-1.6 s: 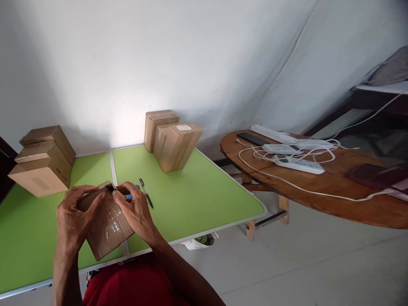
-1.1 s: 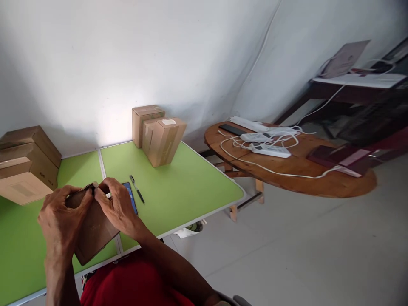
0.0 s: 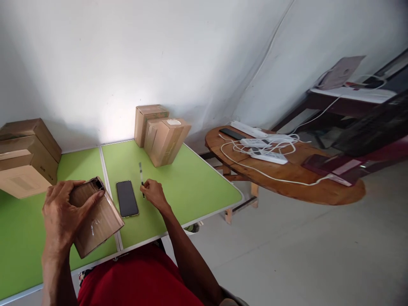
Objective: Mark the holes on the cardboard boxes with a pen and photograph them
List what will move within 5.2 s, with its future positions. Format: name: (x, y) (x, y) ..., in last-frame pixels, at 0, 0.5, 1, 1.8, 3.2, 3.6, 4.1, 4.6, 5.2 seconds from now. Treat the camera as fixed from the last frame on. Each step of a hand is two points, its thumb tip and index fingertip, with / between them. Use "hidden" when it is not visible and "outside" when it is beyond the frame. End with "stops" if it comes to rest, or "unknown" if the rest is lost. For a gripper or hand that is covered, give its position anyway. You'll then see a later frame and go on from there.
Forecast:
taped cardboard box with corner hole: (96, 219) (96, 219) (96, 218) (95, 217) (95, 217) (94, 217) (84, 233) (92, 218) (95, 218)
pen: (142, 178) (131, 185) (124, 181) (140, 158) (148, 186) stops
smartphone: (127, 198) (127, 198) (127, 198) (127, 198) (122, 198) (129, 194) (100, 215) (130, 204) (134, 199)
left hand: (100, 189)/(86, 186) (107, 199)/(86, 186) (103, 194)/(86, 186) (106, 197)/(85, 185) (103, 194)/(84, 184) (86, 191)/(85, 185) (75, 191)/(78, 199) (74, 190)/(84, 187) (81, 189)/(84, 185)
right hand: (141, 186)/(142, 189) (107, 182)/(106, 185) (101, 183)/(100, 185) (124, 167)/(124, 171) (120, 206)/(124, 203) (129, 209)/(125, 195) (97, 253)/(94, 211) (128, 221)/(119, 200) (132, 201)/(136, 202)

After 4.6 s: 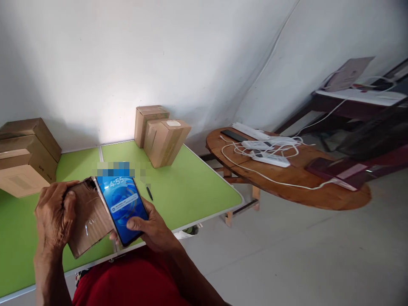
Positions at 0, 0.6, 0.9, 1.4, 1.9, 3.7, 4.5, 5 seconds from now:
taped cardboard box with corner hole: (88, 219) (91, 219) (90, 220) (88, 226) (117, 176) (183, 159) stops
cardboard box with round hole and white label: (22, 177) (22, 177) (22, 177) (22, 177) (22, 177) (20, 182) (77, 216) (91, 211)
smartphone: (124, 207) (132, 201) (131, 201) (134, 204) stops
left hand: (70, 191)/(80, 188) (77, 190)/(80, 186) (77, 190)/(80, 187) (73, 200)/(73, 195) (106, 189)/(100, 182) outside unknown
right hand: (121, 224)/(114, 202) (129, 203)/(134, 203) (134, 205)/(137, 204) (109, 203)/(94, 233) (135, 177)/(138, 162) (22, 188)/(46, 169) (95, 196)/(96, 202) (103, 196)/(102, 189)

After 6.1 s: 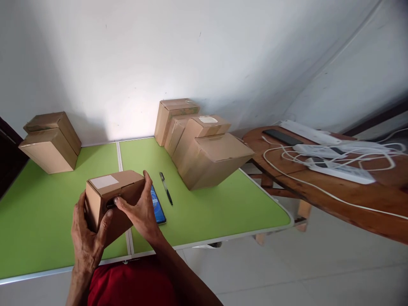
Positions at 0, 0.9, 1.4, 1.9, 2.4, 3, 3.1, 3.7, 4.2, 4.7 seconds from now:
cardboard box with round hole and white label: (115, 204) (108, 208) (113, 208) (113, 207) (115, 209) stops
pen: (166, 188) (166, 188) (166, 188) (166, 188) (179, 172) (128, 198) (125, 200) (137, 195) (132, 189) (165, 175)
left hand: (108, 208)/(86, 192) (96, 201)/(76, 183) (108, 206)/(81, 185) (101, 194)/(91, 191) (106, 203)/(95, 192) (108, 207)/(95, 193) (107, 207)/(95, 193) (107, 207)/(95, 193) (107, 207)/(95, 193) (104, 206)/(94, 194)
right hand: (113, 198)/(142, 170) (100, 199)/(129, 168) (106, 189)/(128, 170) (159, 185)/(165, 181) (159, 180)/(159, 184) (110, 196)/(108, 192) (108, 198)/(106, 193) (120, 194)/(121, 198) (113, 186)/(113, 188) (161, 183)/(162, 187)

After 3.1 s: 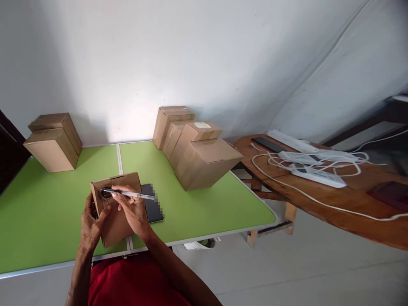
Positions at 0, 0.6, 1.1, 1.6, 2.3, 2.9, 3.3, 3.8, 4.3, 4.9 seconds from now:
cardboard box with round hole and white label: (117, 210) (117, 209) (116, 209) (117, 208) (108, 200) (119, 193) (116, 183) hidden hidden (98, 174)
pen: (129, 194) (141, 189) (137, 182) (165, 174) (166, 191) stops
smartphone: (152, 203) (152, 203) (152, 203) (152, 203) (146, 198) (160, 209) (151, 193) (112, 183) (115, 186) (134, 195)
left hand: (110, 203)/(97, 190) (109, 202)/(97, 191) (110, 203)/(96, 191) (107, 201)/(96, 192) (98, 197)/(90, 189) (109, 194)/(104, 187) (108, 185)/(101, 174) unknown
right hand: (113, 193)/(110, 189) (123, 190)/(123, 195) (117, 181)/(116, 185) (160, 183)/(161, 187) (141, 212)/(152, 200) (156, 213)/(158, 211) (149, 203)/(143, 197) (109, 195)/(107, 190) (112, 199)/(109, 195) (127, 200)/(131, 199)

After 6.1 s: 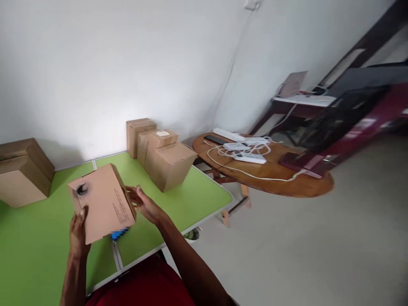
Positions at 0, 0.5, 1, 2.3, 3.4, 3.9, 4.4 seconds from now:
cardboard box with round hole and white label: (102, 203) (211, 213) (194, 178) stops
long taped cardboard box with corner hole: (22, 181) (22, 181) hidden (22, 188) (70, 230) (98, 236) (100, 221)
left hand: (87, 209)/(90, 207) (190, 199)/(188, 188) (191, 179)/(189, 180) outside (45, 236)/(46, 215) (70, 231)/(78, 228) (75, 226)/(85, 222)
right hand: (134, 185)/(121, 193) (225, 215)/(208, 200) (177, 196)/(196, 188) (56, 199)/(64, 187) unknown

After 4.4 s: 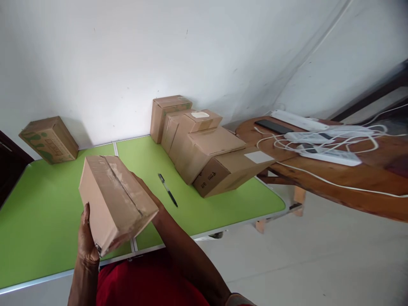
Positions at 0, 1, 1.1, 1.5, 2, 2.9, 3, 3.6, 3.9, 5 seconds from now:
long taped cardboard box with corner hole: (116, 202) (100, 188) (100, 188) (88, 186) (94, 181) (77, 222) (76, 222) (93, 222) (97, 219) (100, 218)
left hand: (92, 203)/(101, 200) (109, 203)/(87, 193) (112, 205)/(84, 195) (94, 201)/(83, 193) unknown

